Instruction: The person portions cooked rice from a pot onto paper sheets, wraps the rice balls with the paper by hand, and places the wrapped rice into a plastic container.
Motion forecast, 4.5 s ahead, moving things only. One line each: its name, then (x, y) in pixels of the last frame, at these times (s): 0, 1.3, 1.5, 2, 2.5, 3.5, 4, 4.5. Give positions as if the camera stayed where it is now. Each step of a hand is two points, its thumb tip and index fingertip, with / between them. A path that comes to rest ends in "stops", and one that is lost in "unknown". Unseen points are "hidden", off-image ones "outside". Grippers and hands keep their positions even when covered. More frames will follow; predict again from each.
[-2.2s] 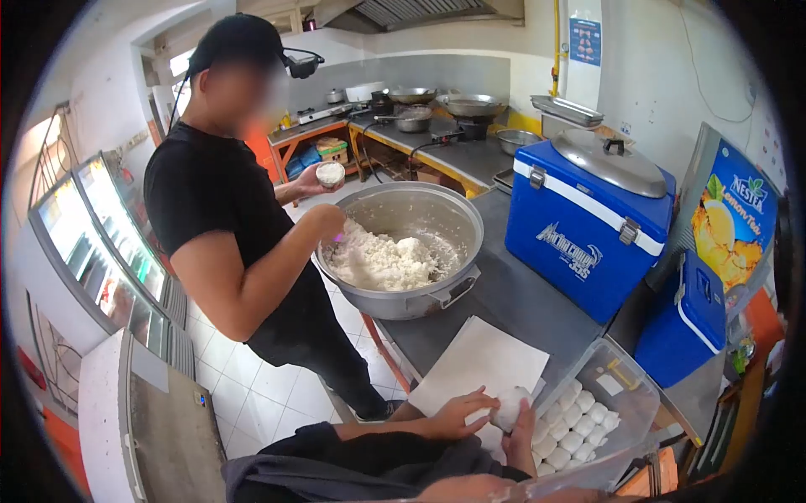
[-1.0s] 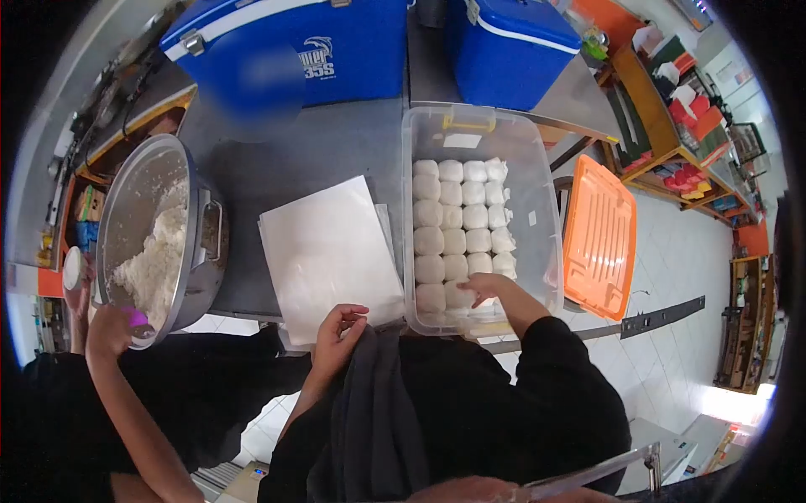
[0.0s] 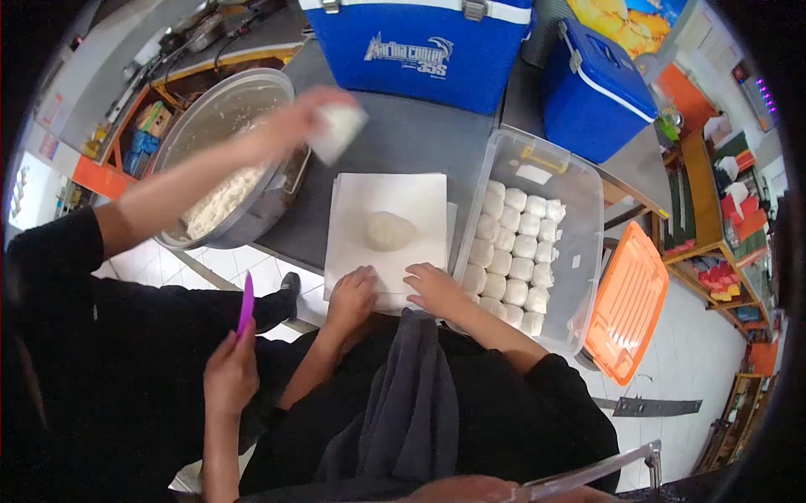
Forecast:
left hand: (374, 292)/(375, 278) (343, 249)/(339, 242) (342, 257)/(339, 249) (341, 236)/(336, 231) (389, 266)/(385, 237) (387, 243)/(393, 232) (386, 257)/(390, 237) (353, 246)/(360, 237)
right hand: (411, 291)/(412, 283) (419, 240)/(427, 242) (421, 241)/(426, 244) (418, 230)/(425, 219) (432, 243)/(436, 237) (401, 266)/(392, 248) (397, 247)/(393, 233) (406, 249)/(400, 240)

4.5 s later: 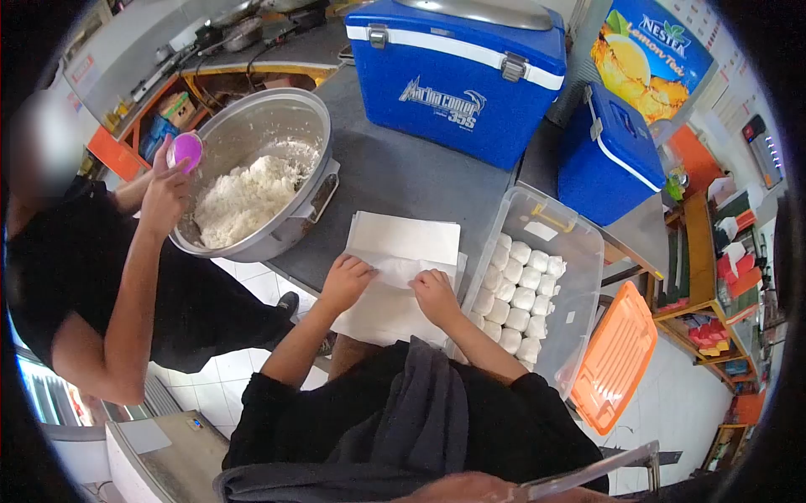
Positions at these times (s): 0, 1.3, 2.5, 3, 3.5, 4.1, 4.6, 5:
rice ball with white paper wrapper: (397, 273) (396, 275) (402, 270) (406, 308) (386, 433) (422, 436) (495, 332) hidden
left hand: (366, 282)/(374, 274) (369, 292)/(373, 286) (378, 267)/(377, 266) (383, 314)/(381, 309) (382, 447)/(369, 438) (389, 477)/(365, 459) (372, 414)/(367, 406) (376, 381)/(372, 374)
right hand: (416, 292)/(412, 283) (417, 296)/(416, 293) (418, 279)/(422, 273) (428, 311)/(420, 302) (392, 431)/(388, 403) (432, 446)/(442, 417) (493, 328)/(503, 316) (484, 325)/(489, 316)

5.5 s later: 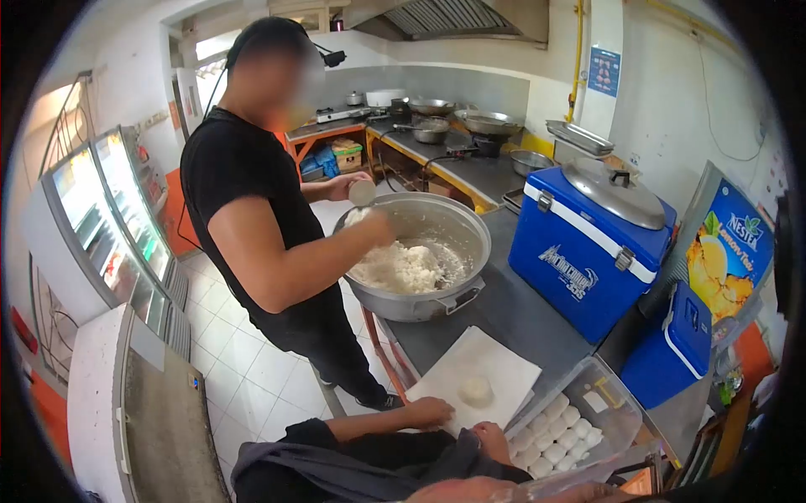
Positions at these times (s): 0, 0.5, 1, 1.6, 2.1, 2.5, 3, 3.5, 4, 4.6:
left hand: (438, 423)/(450, 418) (444, 416)/(448, 415) (437, 411)/(444, 402) (433, 404)/(437, 400) (436, 403)/(435, 401) (434, 399)/(434, 396) (432, 404)/(445, 387) (438, 396)/(440, 392) (443, 382)/(445, 376) (452, 414)/(468, 398)
right hand: (476, 437)/(476, 432) (472, 432)/(474, 424) (480, 442)/(482, 434) (470, 432)/(474, 426) (474, 426)/(477, 428) (474, 429)/(479, 427) (490, 417)/(495, 410) (479, 420)/(480, 418) (487, 403)/(490, 410) (499, 432)/(506, 429)

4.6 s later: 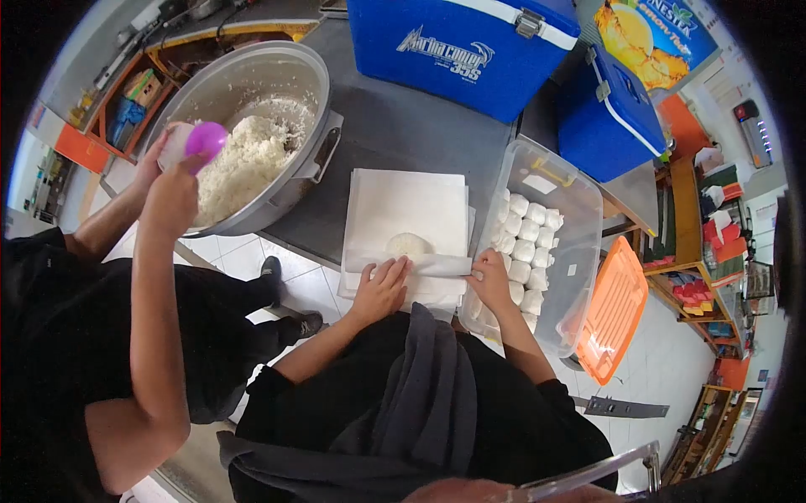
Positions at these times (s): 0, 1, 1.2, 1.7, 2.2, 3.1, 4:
rice ball with white paper wrapper: (408, 255) (415, 249) (412, 250) (406, 249) (407, 251) (406, 246) (482, 288)
left hand: (401, 288)/(407, 263) (407, 237)/(409, 220) (405, 249)/(404, 247) (413, 287)/(413, 255) (386, 276)/(389, 257) (383, 247)/(382, 242) (456, 305)/(471, 289)
right hand: (464, 277)/(470, 270) (431, 287)/(420, 276) (412, 286)/(399, 272) (461, 268)/(463, 257) (433, 272)/(430, 261) (429, 254)/(430, 246) (471, 315)/(477, 279)

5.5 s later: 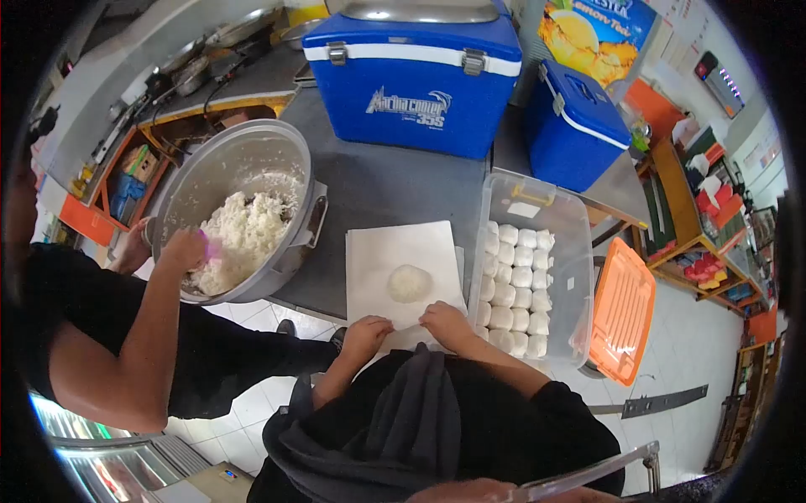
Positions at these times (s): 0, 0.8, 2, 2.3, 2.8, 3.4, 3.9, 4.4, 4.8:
rice ball with white paper wrapper: (408, 284) (405, 284) (409, 276) (405, 285) (407, 297) (409, 283) (412, 279) (410, 283) (428, 295)
left hand: (388, 331)/(389, 327) (367, 284)/(361, 280) (398, 245)/(397, 236) (403, 280)/(403, 276) (405, 312)/(407, 287) (384, 292)/(387, 286) (389, 279)/(386, 275) (391, 289)/(392, 285) (410, 306)/(413, 294)
right hand: (425, 326)/(424, 323) (438, 279)/(447, 281) (458, 266)/(454, 251) (413, 314)/(404, 300) (424, 301)/(419, 285) (433, 288)/(430, 276) (429, 276)/(432, 265) (428, 290)/(424, 280) (442, 277)/(420, 275)

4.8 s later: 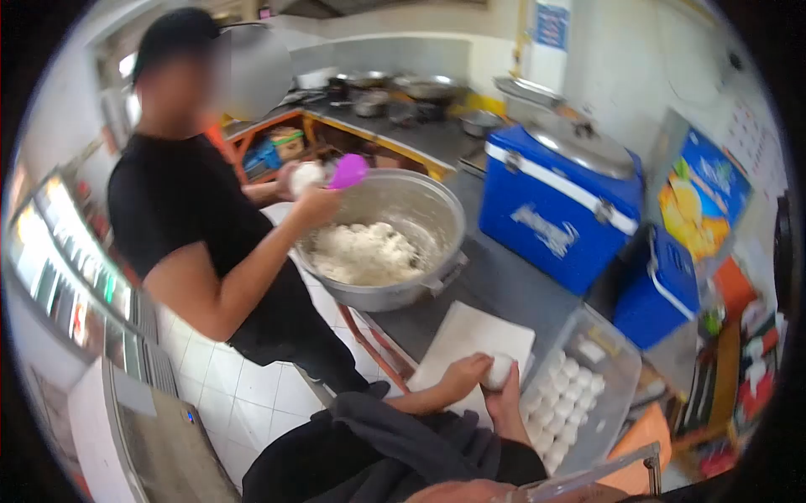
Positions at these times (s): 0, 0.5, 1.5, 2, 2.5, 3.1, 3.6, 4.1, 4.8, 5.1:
rice ball with white paper wrapper: (499, 372) (550, 400) (570, 378) hidden hidden hidden hidden hidden hidden hidden
left hand: (484, 372)/(490, 365) (510, 408)/(525, 399) (477, 475)/(483, 468) (419, 486)/(426, 477) outside/(362, 497) (420, 465)/(428, 457) (429, 423)/(435, 410) (446, 410)/(454, 398) stops
right hand: (516, 364)/(499, 356) (564, 395)/(561, 398) (564, 387)/(574, 379) (478, 486)/(468, 483) outside (473, 436)/(477, 424) (470, 418)/(470, 410) (475, 413)/(475, 408) stops

